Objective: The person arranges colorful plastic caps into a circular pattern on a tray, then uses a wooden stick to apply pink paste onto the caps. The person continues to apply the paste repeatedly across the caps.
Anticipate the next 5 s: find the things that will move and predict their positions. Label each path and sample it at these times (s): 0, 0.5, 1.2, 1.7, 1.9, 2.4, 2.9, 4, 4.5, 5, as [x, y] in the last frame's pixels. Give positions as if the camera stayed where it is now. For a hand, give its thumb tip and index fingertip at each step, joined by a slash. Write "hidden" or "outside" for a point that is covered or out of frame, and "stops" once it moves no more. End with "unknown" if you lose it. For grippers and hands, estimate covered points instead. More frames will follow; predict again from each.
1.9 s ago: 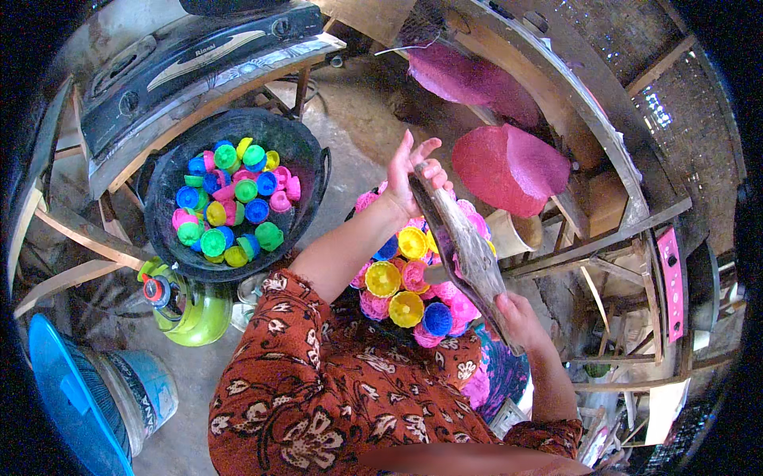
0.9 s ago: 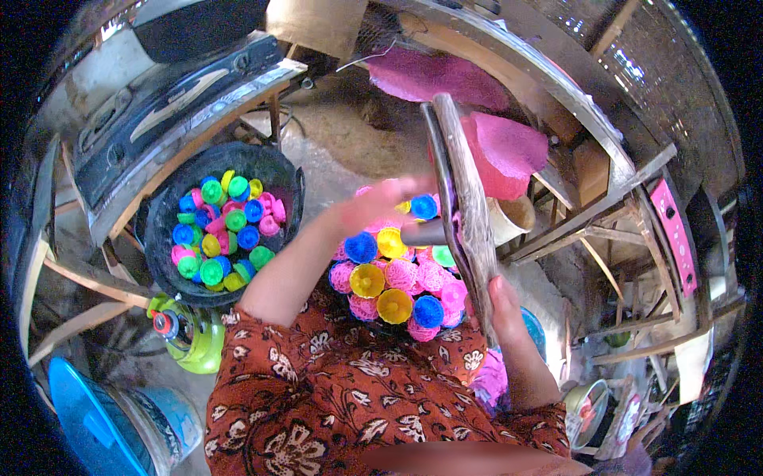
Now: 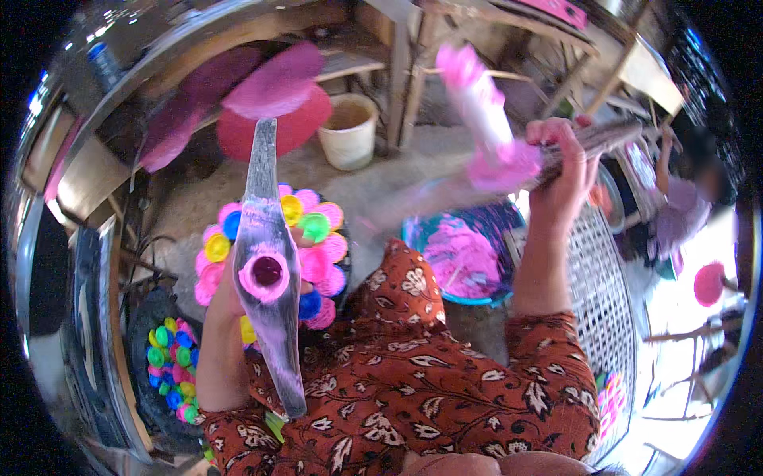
wooden press handle with metal barrel: [265, 271] [185, 295] [139, 330] [147, 341] [160, 318] [367, 229] [372, 246] [356, 234] [382, 197] [371, 202]
wooden press handle with white plunger: [507, 169] [260, 255] [193, 278] [207, 284] [229, 275] [289, 288] [354, 299] [385, 270] [395, 244] [404, 219]
paste-covered spatula: hidden [477, 280] [483, 260] [454, 254] [451, 259] [478, 216] [412, 208] [404, 225] [393, 170] [398, 176]
left hand: [269, 253]/[281, 231] [147, 313]/[156, 281] [110, 324]/[110, 298] [118, 342]/[119, 307] [133, 324]/[132, 297] [369, 238]/[358, 209] [379, 244]/[368, 213] [370, 225]/[366, 201] [383, 189]/[381, 170] [369, 187]/[364, 170]
right hand: [555, 137]/[562, 118] [445, 262]/[452, 257] [476, 274]/[478, 276] [445, 271]/[447, 270] [449, 267]/[451, 268] [503, 236]/[486, 232] [449, 213]/[415, 193] [426, 230]/[401, 226] [420, 203]/[417, 192] [434, 194]/[439, 179]

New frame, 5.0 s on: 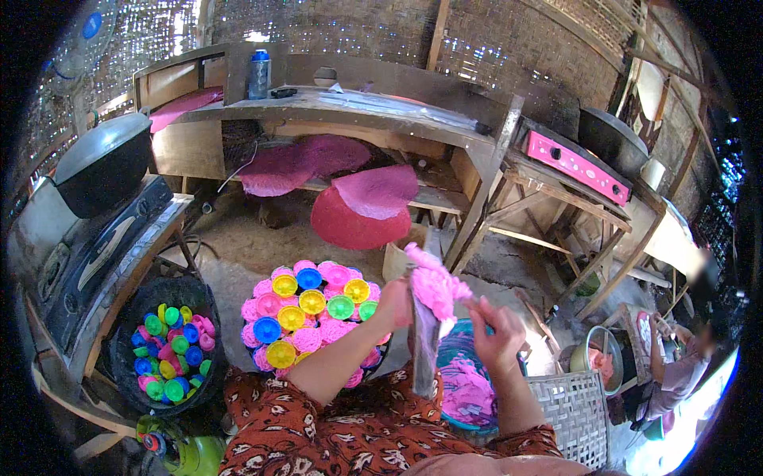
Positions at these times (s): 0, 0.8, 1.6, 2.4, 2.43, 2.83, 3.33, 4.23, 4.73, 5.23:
wooden press handle with metal barrel: [424, 309] [401, 277] [284, 250] [280, 315] [281, 317] [293, 308] [280, 328] [294, 295] stops
wooden press handle with white plunger: [444, 330] [406, 352] [374, 344] [287, 276] [286, 279] [288, 268] [313, 272] [307, 270] [305, 275] [303, 276]
paste-covered spatula: [459, 293] [452, 333] hidden hidden hidden hidden hidden hidden hidden hidden
left hand: [428, 297]/[428, 284] [407, 279]/[411, 275] [317, 279]/[331, 251] [290, 337]/[283, 310] [292, 342]/[285, 307] [304, 335]/[298, 297] [206, 262]/[222, 161] [212, 230]/[235, 215] [213, 235]/[237, 225] [209, 230]/[235, 213]
right hand: [478, 313]/[486, 302] [466, 346]/[470, 335] [447, 333]/[367, 345] [317, 361]/[289, 303] [316, 362]/[289, 303] [308, 349]/[292, 282] [390, 301]/[344, 348] [345, 280]/[345, 303] [338, 290]/[339, 300] [339, 287]/[337, 308]

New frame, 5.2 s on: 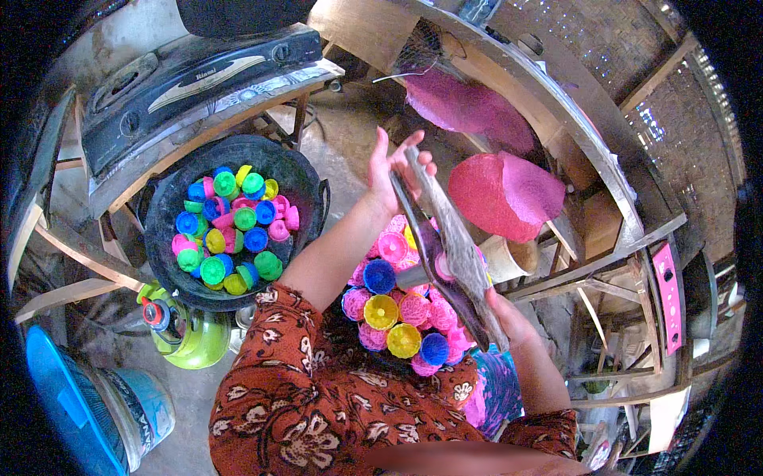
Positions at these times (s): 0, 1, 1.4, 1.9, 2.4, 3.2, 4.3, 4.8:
wooden press handle with metal barrel: [436, 267] [459, 255] [460, 262] [466, 264] [493, 247] [473, 309] [251, 158] [262, 179]
wooden press handle with white plunger: [461, 252] [476, 246] [475, 254] [478, 258] [512, 247] [597, 412] [318, 158] [332, 210]
paste-covered spatula: hidden hidden hidden hidden hidden hidden [478, 425] [455, 418]
left hand: [376, 129]/[421, 133] [414, 133]/[449, 145] [415, 141]/[449, 155] [422, 148]/[452, 163] [491, 255]/[491, 242] [484, 323]/[491, 302] [220, 136]/[261, 107] [228, 143]/[283, 124]
right hand: [491, 289]/[462, 296] [500, 274]/[481, 291] [497, 284]/[483, 300] [499, 288]/[488, 302] [519, 286]/[510, 283] [630, 404]/[648, 387] [476, 432]/[475, 433] [443, 422]/[447, 422]

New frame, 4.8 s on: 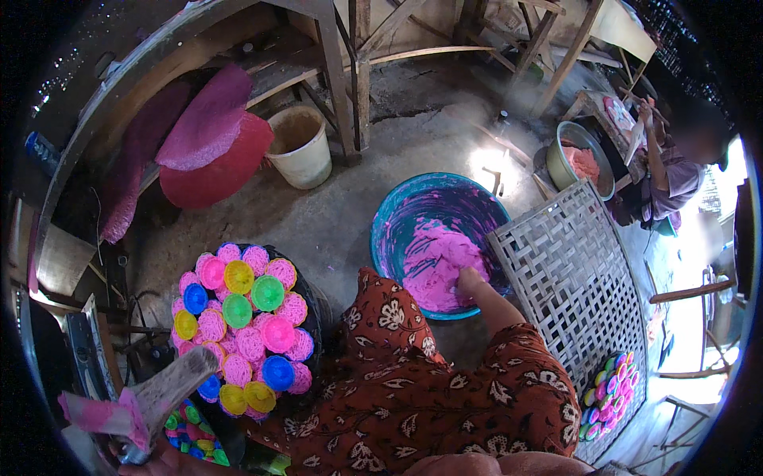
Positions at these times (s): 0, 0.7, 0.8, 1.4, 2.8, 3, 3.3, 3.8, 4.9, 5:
wooden press handle with metal barrel: [134, 453] [323, 285] [347, 287] [306, 278] [244, 296] [277, 278] [304, 287] [290, 272] [268, 217] [280, 224]
wooden press handle with white plunger: [155, 402] [354, 287] [350, 295] [327, 331] [319, 353] [327, 319] [328, 345] [339, 304] [347, 287] [351, 277]
paste-covered spatula: [463, 274] [485, 244] [475, 257] [344, 332] [363, 254] [382, 258] [364, 265] [305, 332] [354, 283] [342, 220]
left hand: [120, 467]/[107, 442] [337, 297]/[318, 259] [355, 301]/[341, 258] [314, 283]/[295, 254] [234, 275]/[258, 255] [289, 286]/[274, 249] [312, 292]/[292, 257] [293, 280]/[284, 254] [270, 229]/[274, 221] [291, 235]/[284, 221]
right hand: [459, 290]/[462, 284] [517, 268]/[495, 259] [519, 272]/[492, 255] [401, 329]/[366, 334] [424, 258]/[420, 228] [448, 266]/[443, 225] [411, 255]/[434, 223] [365, 319]/[331, 328] [377, 284]/[375, 258] [374, 249]/[378, 226]

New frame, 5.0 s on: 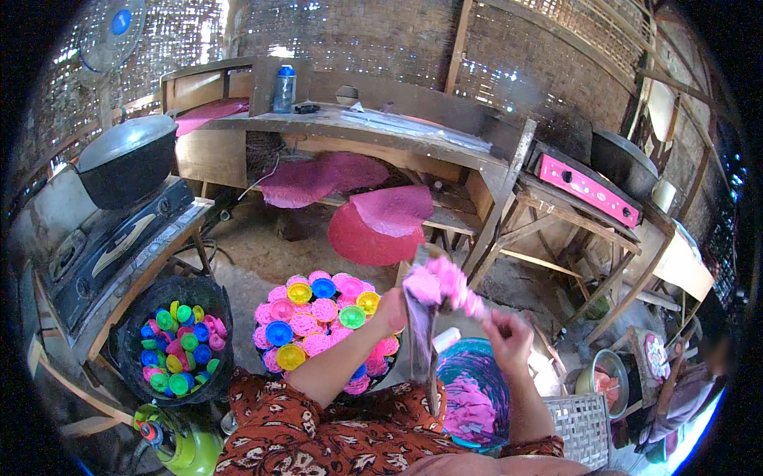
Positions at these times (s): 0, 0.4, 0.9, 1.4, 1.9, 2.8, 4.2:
wooden press handle with metal barrel: [420, 297] [414, 285] [349, 260] [334, 325] [347, 319] [368, 316] [365, 297]
wooden press handle with white plunger: [434, 355] [426, 357] [416, 346] [409, 317] [412, 303] [421, 277] [377, 281]
paste-covered spatula: [475, 307] [467, 336] hidden hidden hidden hidden hidden
left hand: [423, 306]/[420, 298] [408, 292]/[412, 285] [359, 287]/[377, 273] [326, 295]/[342, 298] [350, 335]/[351, 310] [323, 246]/[367, 182] [303, 225]/[323, 236]
right hand: [481, 329]/[488, 320] [478, 353]/[484, 346] [479, 353]/[413, 350] [433, 311]/[392, 317] [401, 330]/[423, 275] [448, 322]/[411, 345] [410, 304]/[408, 315]

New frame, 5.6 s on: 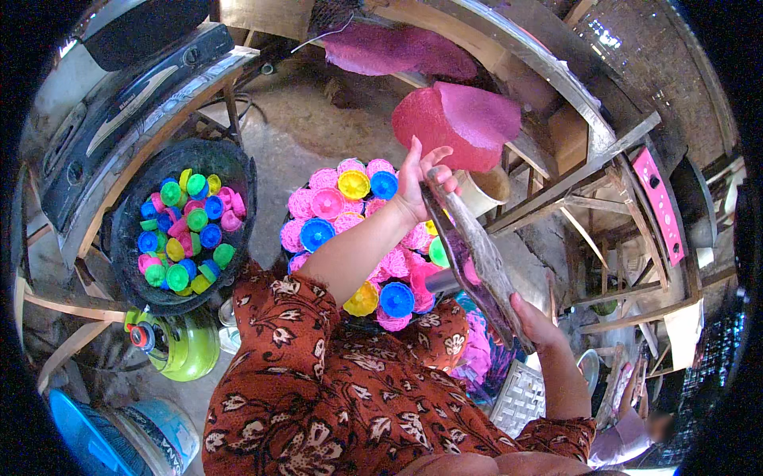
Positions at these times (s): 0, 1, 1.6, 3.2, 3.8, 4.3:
wooden press handle with metal barrel: [465, 271] [446, 263] [467, 270] [269, 283] [275, 283] [380, 255]
wooden press handle with white plunger: [482, 259] [457, 254] [481, 260] [254, 265] [266, 264] [389, 244]
left hand: [408, 137]/[448, 149] [384, 134]/[419, 150] [412, 142]/[453, 155] [241, 222]/[264, 228] [250, 225]/[270, 222] [403, 266]/[396, 232]
right hand: [511, 295]/[487, 304] [485, 297]/[478, 311] [507, 299]/[485, 308] [427, 294]/[429, 289] [434, 300]/[427, 289] [464, 276]/[481, 245]

